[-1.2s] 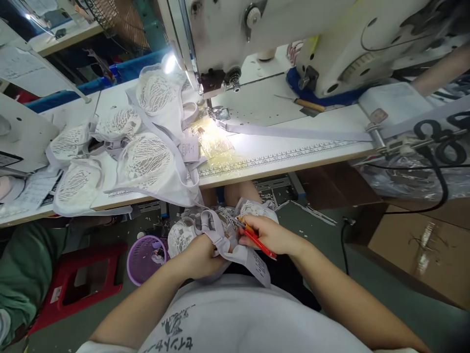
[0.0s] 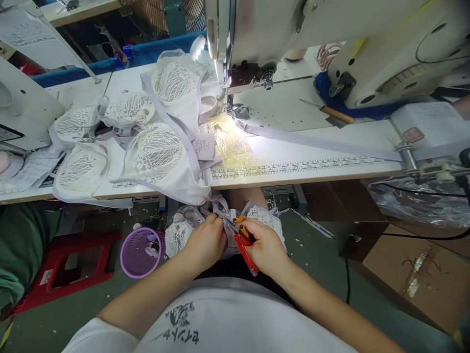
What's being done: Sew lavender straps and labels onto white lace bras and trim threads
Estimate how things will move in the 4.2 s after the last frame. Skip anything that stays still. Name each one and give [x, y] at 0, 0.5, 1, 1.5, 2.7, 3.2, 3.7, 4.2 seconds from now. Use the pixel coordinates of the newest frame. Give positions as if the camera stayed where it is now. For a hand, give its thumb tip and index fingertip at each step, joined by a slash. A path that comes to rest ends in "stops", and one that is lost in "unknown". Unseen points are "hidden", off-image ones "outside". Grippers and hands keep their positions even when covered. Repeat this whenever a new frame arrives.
red and orange scissors: [241, 237] [253, 228] [255, 259] [257, 262] [240, 240] [245, 237] [247, 231] [248, 240]
white lace bra with lavender trim: [224, 230] [226, 236] [225, 256] [226, 254] [201, 255] [195, 252] [190, 250] [201, 258]
left hand: [222, 231]/[226, 229] [221, 237]/[217, 225] [235, 261]/[228, 252] [228, 258]/[233, 261] [216, 246]/[217, 246] [220, 244]/[213, 239] [220, 240]/[212, 239] [218, 240]/[219, 241]
right hand: [236, 236]/[242, 241] [239, 232]/[252, 236] [256, 257]/[256, 265] [248, 259]/[245, 265] [227, 245]/[240, 246] [226, 247]/[239, 246] [222, 242]/[235, 236] [226, 238]/[236, 240]

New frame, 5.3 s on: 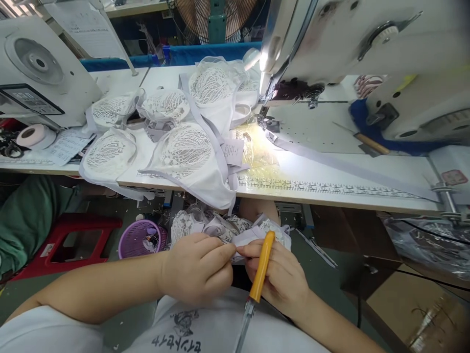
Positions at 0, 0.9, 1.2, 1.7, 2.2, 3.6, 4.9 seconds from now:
red and orange scissors: [255, 291] [255, 275] [255, 258] [261, 255] [258, 253] [253, 269] [252, 301]
white lace bra with lavender trim: [235, 241] [237, 242] [238, 242] [232, 249] [234, 250] [223, 249] [235, 246]
left hand: [225, 266]/[224, 273] [233, 257]/[231, 256] [232, 253]/[231, 259] [221, 244]/[219, 248] [215, 253]/[213, 259] [201, 246]/[210, 241] [223, 235]/[227, 239]
right hand: [254, 261]/[245, 270] [252, 259]/[248, 265] [247, 259]/[250, 259] [252, 264]/[247, 248] [263, 260]/[256, 256] [269, 267]/[270, 269] [253, 311]/[242, 291]

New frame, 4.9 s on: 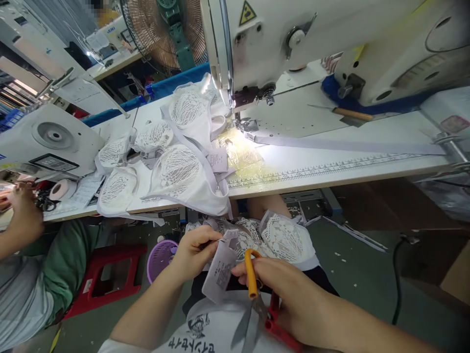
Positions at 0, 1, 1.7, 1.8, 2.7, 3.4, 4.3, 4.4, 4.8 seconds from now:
red and orange scissors: [258, 302] [275, 263] [276, 269] [277, 271] [279, 267] [265, 304] [261, 258] [265, 260] [272, 265]
left hand: [221, 241]/[227, 245] [225, 252]/[233, 255] [227, 254]/[232, 262] [227, 253]/[232, 261] [227, 254]/[231, 263] [218, 252]/[224, 255] [227, 264]/[238, 268] [224, 261]/[233, 263] [218, 257]/[225, 256]
right hand: [262, 313]/[246, 293] [269, 274]/[291, 270] [273, 275]/[292, 278] [275, 274]/[291, 278] [274, 274]/[294, 280] [280, 294]/[282, 302] [263, 264]/[276, 260] [265, 268]/[277, 264] [265, 280]/[283, 268]

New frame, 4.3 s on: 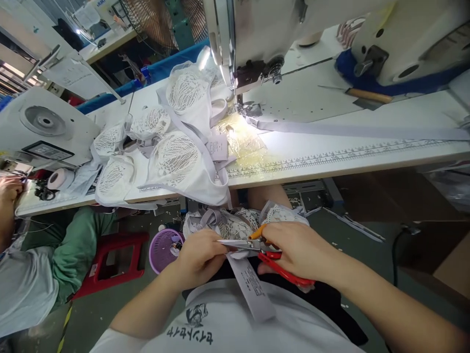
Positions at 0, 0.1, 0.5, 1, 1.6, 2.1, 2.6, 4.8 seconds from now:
red and orange scissors: [259, 247] [263, 249] [270, 253] [268, 253] [267, 254] [265, 254] [266, 254] hidden
white lace bra with lavender trim: [235, 240] [233, 238] [228, 233] [227, 234] [225, 234] [224, 235] [225, 235] [208, 246]
left hand: [224, 253]/[235, 257] [221, 250]/[231, 252] [216, 246]/[223, 245] [216, 248]/[223, 247] [217, 248]/[220, 247] [217, 249]/[221, 249] [217, 249]/[221, 247] [186, 184]/[194, 181]
right hand: [261, 253]/[274, 249] [263, 257]/[276, 253] [263, 268]/[282, 257] [263, 269]/[282, 258] [260, 268]/[282, 262] stops

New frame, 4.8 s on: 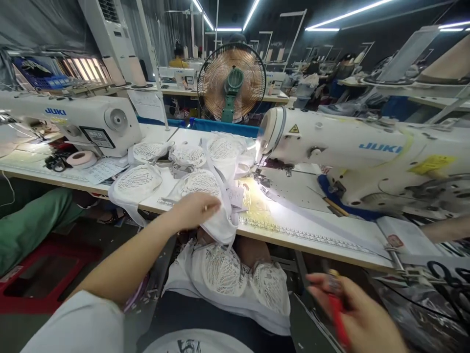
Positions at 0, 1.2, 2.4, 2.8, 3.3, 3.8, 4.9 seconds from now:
red and orange scissors: hidden [280, 285] [270, 271] [284, 269] [280, 272] [286, 279] [257, 254]
white lace bra with lavender trim: [200, 191] [200, 191] [177, 289] [210, 288] [235, 283] [218, 275] [211, 271]
left hand: [216, 209]/[219, 210] [174, 253]/[179, 243] unknown

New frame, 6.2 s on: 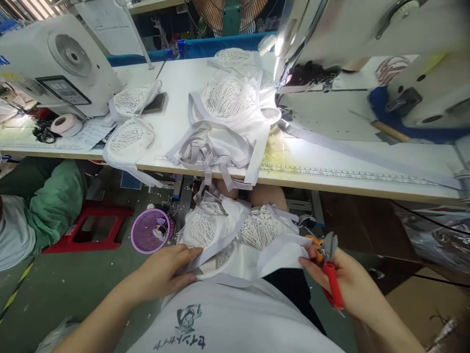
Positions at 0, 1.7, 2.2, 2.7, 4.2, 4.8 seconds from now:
red and orange scissors: [328, 263] [310, 262] [323, 227] [349, 243] [362, 251] [310, 228]
white lace bra with lavender trim: [231, 250] [284, 220] [305, 219] [305, 231] [256, 233] [256, 233]
right hand: [300, 259]/[310, 262] [308, 275]/[304, 257] [304, 236]/[322, 239] [332, 246]/[345, 241] [333, 241]/[334, 248] [297, 227]/[317, 235]

